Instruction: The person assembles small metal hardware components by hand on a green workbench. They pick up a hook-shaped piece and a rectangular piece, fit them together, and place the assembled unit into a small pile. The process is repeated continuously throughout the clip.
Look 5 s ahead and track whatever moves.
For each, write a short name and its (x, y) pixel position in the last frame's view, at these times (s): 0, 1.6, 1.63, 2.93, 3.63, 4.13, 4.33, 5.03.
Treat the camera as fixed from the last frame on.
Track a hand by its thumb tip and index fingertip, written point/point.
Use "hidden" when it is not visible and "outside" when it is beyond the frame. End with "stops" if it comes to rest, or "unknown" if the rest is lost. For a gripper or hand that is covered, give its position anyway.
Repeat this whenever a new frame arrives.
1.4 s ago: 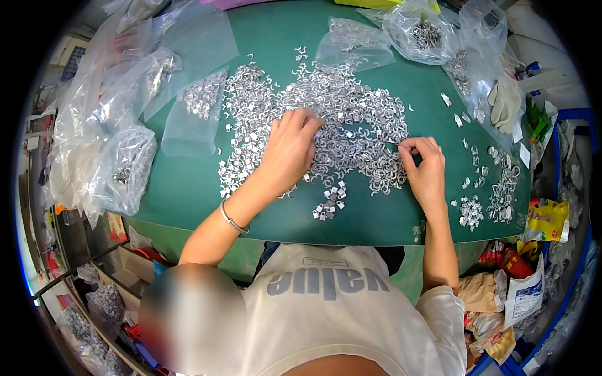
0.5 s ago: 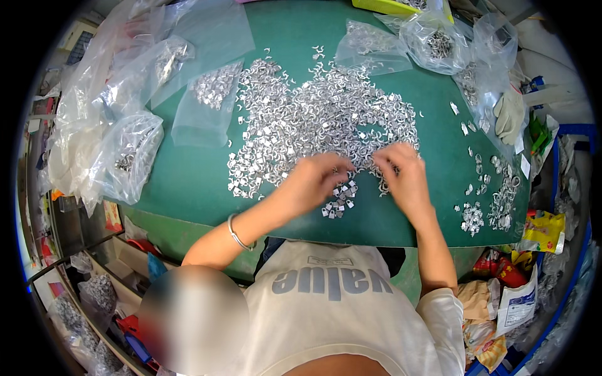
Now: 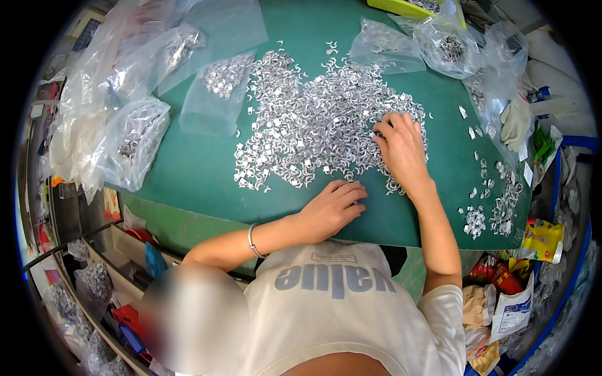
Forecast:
left hand: (352, 218)/(362, 208) (350, 222)/(362, 208) (350, 222)/(362, 208) (326, 168)/(328, 162) (314, 146)/(316, 140) (308, 146)/(312, 137) (316, 150)/(320, 140) (319, 159)/(323, 153)
right hand: (377, 139)/(376, 130) (390, 191)/(390, 186) (389, 190)/(389, 186) (367, 196)/(372, 193) (361, 136)/(363, 133) (352, 132)/(352, 127) (359, 134)/(359, 130) (345, 145)/(344, 141)

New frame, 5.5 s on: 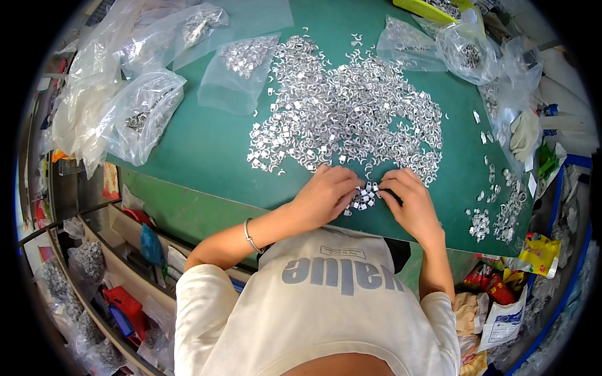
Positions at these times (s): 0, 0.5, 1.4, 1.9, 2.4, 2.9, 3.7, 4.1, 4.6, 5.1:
left hand: (348, 191)/(359, 182) (337, 170)/(345, 159) (363, 211)/(376, 194) (325, 157)/(326, 144) (296, 124)/(298, 112) (315, 130)/(314, 122) (350, 192)/(357, 183) (323, 155)/(325, 145) (354, 189)/(357, 181) (351, 192)/(362, 178)
right hand: (384, 191)/(384, 185) (378, 161)/(376, 151) (363, 149)/(361, 136) (380, 134)/(377, 127) (346, 135)/(345, 126) (384, 126)/(387, 120) (374, 181)/(377, 176) (343, 154)/(341, 140) (334, 139)/(341, 133) (381, 176)/(383, 171)

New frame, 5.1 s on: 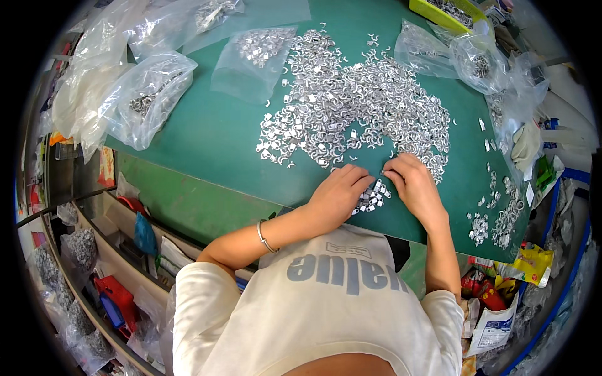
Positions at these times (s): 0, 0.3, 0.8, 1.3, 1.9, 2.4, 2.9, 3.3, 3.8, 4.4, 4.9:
bunch of small rectangular metal pieces: (373, 196) (373, 196) (346, 213) (330, 238) (235, 94) hidden hidden hidden hidden hidden hidden
large heap of silver metal hooks and parts: (357, 107) (357, 107) (357, 107) (357, 107) (357, 107) (357, 107) (359, 94) (367, 87) (364, 87) (381, 92) (396, 99)
left hand: (358, 189)/(371, 176) (347, 221)/(358, 218) (335, 195)/(364, 220) (343, 201)/(361, 212) (237, 79)/(249, 68) (251, 104)/(253, 87) (304, 152)/(309, 123) (314, 106)/(321, 78) (327, 140)/(333, 127) (318, 122)/(326, 108) (343, 105)/(355, 90)
right hand: (389, 175)/(391, 171) (383, 183)/(378, 168) (348, 221)/(338, 195) (334, 255)/(320, 243) (333, 189)/(327, 181) (358, 164)/(357, 154) (334, 154)/(328, 137) (382, 119)/(376, 108) (354, 120)/(363, 113) (367, 124)/(365, 112) (365, 114)/(365, 100)

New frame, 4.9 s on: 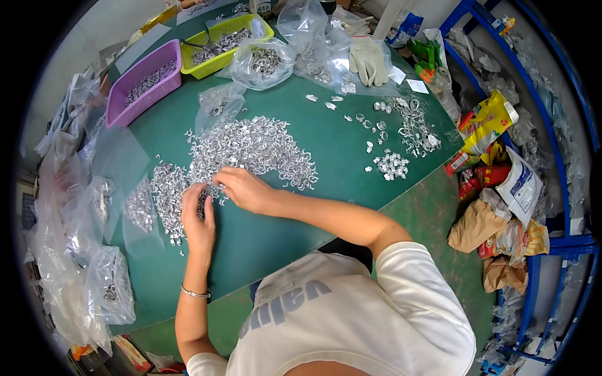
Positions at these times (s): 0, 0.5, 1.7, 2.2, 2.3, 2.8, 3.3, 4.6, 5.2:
large heap of silver metal hooks and parts: (233, 160) (225, 160) (219, 173) stops
left hand: (208, 198)/(204, 183) (215, 189)/(213, 176) (225, 216)/(225, 199) (236, 205)/(232, 191) (238, 201)/(235, 190) (270, 231)/(269, 224) (249, 195)/(244, 184) (274, 230)/(276, 216) (251, 212)/(251, 201)
right hand: (226, 190)/(216, 183) (279, 160)/(275, 153) (243, 197)/(230, 171) (266, 178)/(259, 173) (258, 169)/(251, 165) (264, 166)/(259, 163) (270, 203)/(267, 195) (266, 188)/(254, 179) (266, 189)/(265, 182)

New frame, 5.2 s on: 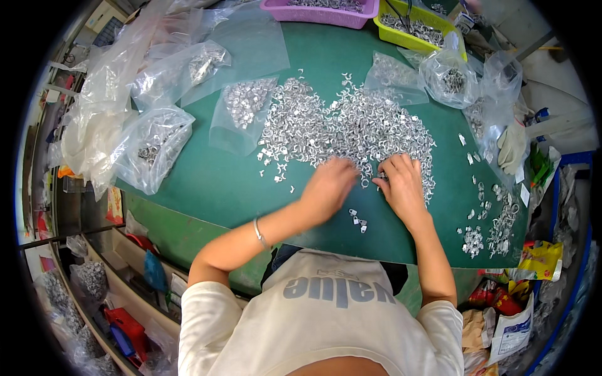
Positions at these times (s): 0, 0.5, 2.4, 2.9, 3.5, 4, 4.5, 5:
left hand: (352, 188)/(361, 179) (357, 149)/(362, 145) (386, 153)/(394, 139) (389, 162)/(395, 155) (389, 101)/(388, 91) (395, 122)/(405, 114) (387, 132)/(394, 127) (387, 137)/(400, 130)
right hand: (377, 179)/(383, 173) (390, 175)/(392, 169) (411, 153)/(416, 143) (408, 165)/(404, 164) (406, 162)/(403, 155) (409, 130)/(409, 122) (378, 208)/(378, 204) (414, 159)/(416, 155)

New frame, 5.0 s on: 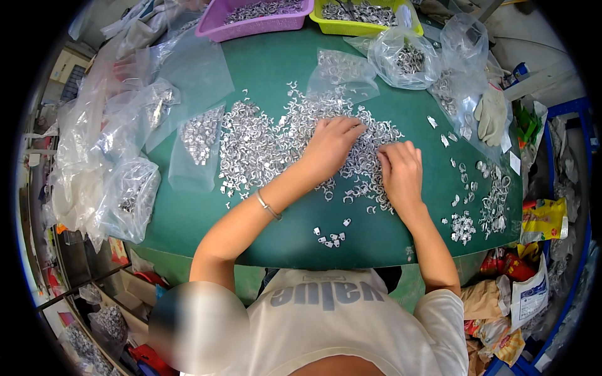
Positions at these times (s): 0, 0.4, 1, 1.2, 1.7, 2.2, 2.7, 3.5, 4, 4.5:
left hand: (347, 139)/(359, 129) (350, 131)/(357, 123) (348, 182)/(362, 160) (350, 185)/(365, 164) (350, 197)/(363, 181) (338, 182)/(342, 170) (348, 155)/(349, 140) (303, 153)/(306, 137) (284, 125)/(288, 119) (324, 204)/(329, 187)
right hand: (380, 156)/(381, 152) (366, 196)/(364, 188) (388, 142)/(390, 136) (388, 140)/(389, 137) (383, 181)/(383, 175) (364, 147)/(365, 138) (351, 149)/(356, 138) (342, 130)/(348, 123) (345, 135)/(346, 126) (345, 210)/(344, 204)

